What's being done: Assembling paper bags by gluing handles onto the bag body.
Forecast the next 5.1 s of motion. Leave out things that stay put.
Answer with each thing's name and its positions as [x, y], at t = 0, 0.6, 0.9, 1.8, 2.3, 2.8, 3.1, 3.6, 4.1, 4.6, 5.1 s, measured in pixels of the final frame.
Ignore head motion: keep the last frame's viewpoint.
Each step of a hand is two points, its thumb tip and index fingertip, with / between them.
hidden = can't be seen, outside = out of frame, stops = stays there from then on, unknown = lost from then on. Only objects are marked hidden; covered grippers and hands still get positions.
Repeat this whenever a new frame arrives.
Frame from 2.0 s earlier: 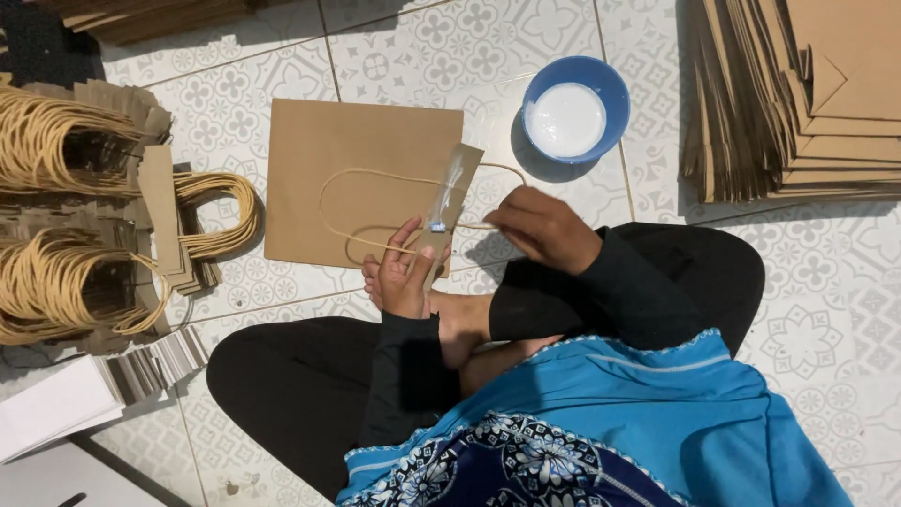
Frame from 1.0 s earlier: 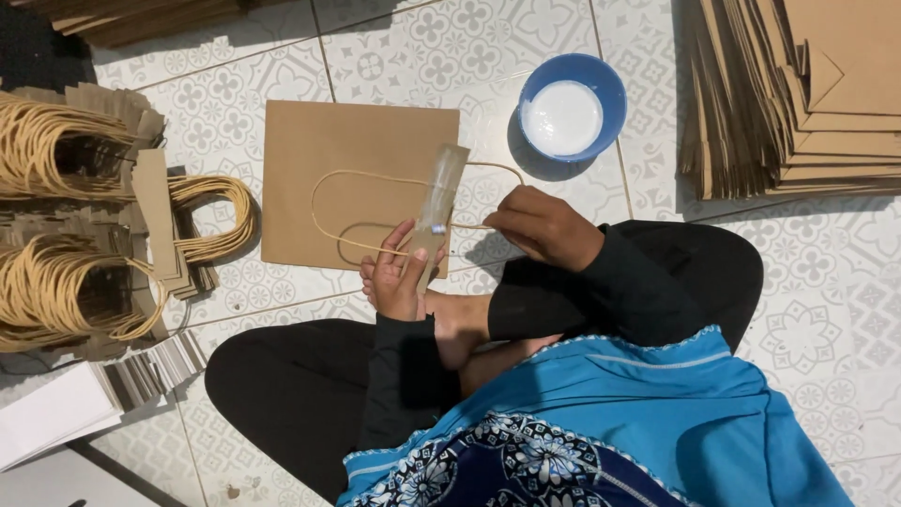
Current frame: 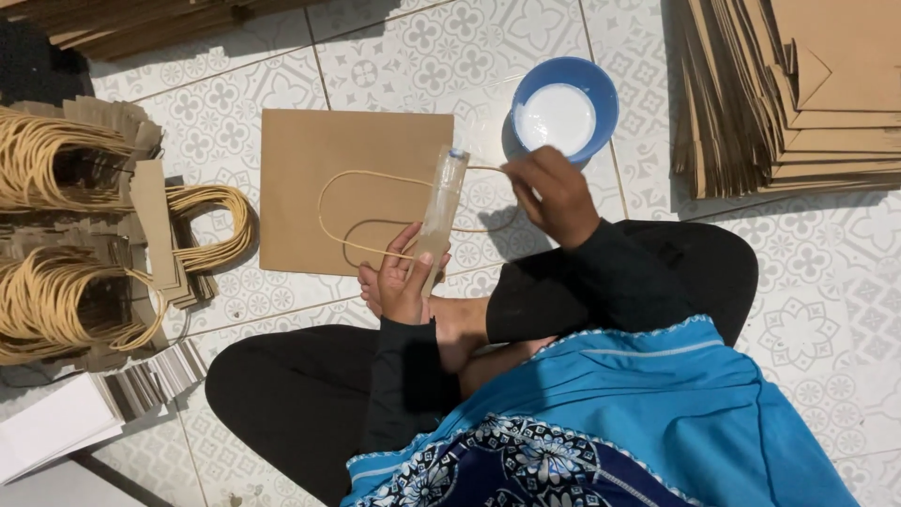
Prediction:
twine handle with cardboard strip: [439, 214] [437, 215] [419, 201] [411, 199] [413, 198] [411, 201] [412, 201] [410, 201] [403, 203] [412, 204] [397, 203]
thin blue-tipped glue brush: [491, 166] [474, 192] [437, 254] [441, 223] [433, 230] [428, 271] [431, 243] [444, 216] [437, 266] [452, 216] [438, 255]
left hand: [431, 254]/[414, 226] [416, 246]/[416, 221] [383, 235]/[397, 209] [383, 237]/[392, 209] [382, 237]/[391, 207] [382, 238]/[387, 209] [381, 239]/[386, 210] [381, 241]/[387, 210] [375, 241]/[379, 212] [379, 242]/[387, 212] [371, 241]/[376, 212]
right hand: [510, 177]/[504, 169] [499, 202]/[490, 195] [462, 250]/[454, 247] [465, 228]/[455, 219] [464, 239]/[453, 232] [455, 262]/[444, 259] [460, 251]/[447, 246] [470, 222]/[461, 216] [466, 264]/[455, 261] [479, 213]/[470, 209] [468, 250]/[456, 248]

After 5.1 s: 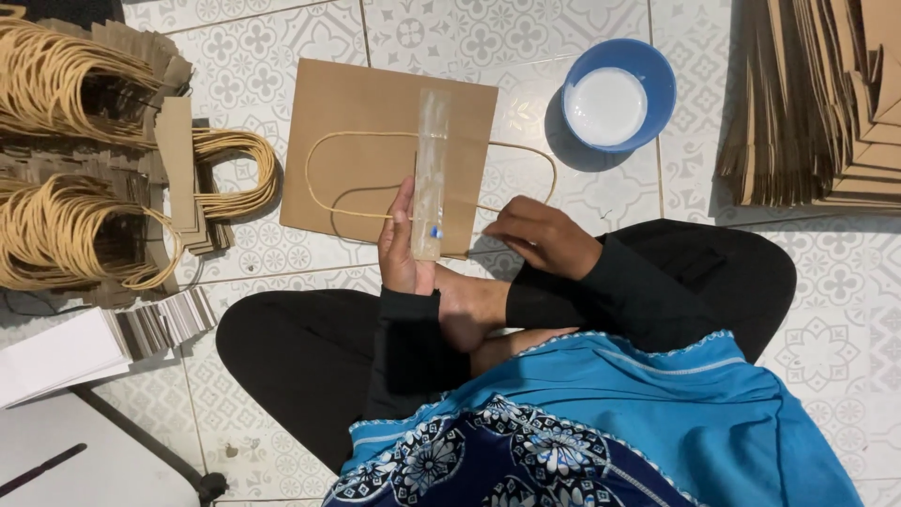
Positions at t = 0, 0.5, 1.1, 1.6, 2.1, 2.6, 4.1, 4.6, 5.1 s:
twine handle with cardboard strip: [429, 175] [439, 175] [451, 183] [460, 185] [461, 186] [471, 190] [776, 24] [718, 117] [485, 223]
thin blue-tipped glue brush: [470, 234] [478, 211] [491, 174] [487, 220] [530, 136] [500, 218] [633, 128] stops
left hand: [399, 212]/[406, 182] [402, 214]/[412, 183] [413, 214]/[426, 185] [420, 217]/[429, 187] [422, 218]/[432, 188] [432, 221]/[441, 191] [473, 219]/[481, 201] [449, 204]/[447, 175] [430, 204]/[429, 203]
right hand: [502, 233]/[490, 229] [509, 214]/[500, 208] [518, 186]/[510, 179] [515, 217]/[508, 214] [554, 151]/[547, 143] [530, 213]/[523, 210] [700, 90]/[717, 82] [673, 110]/[677, 107] [531, 180]/[533, 181]

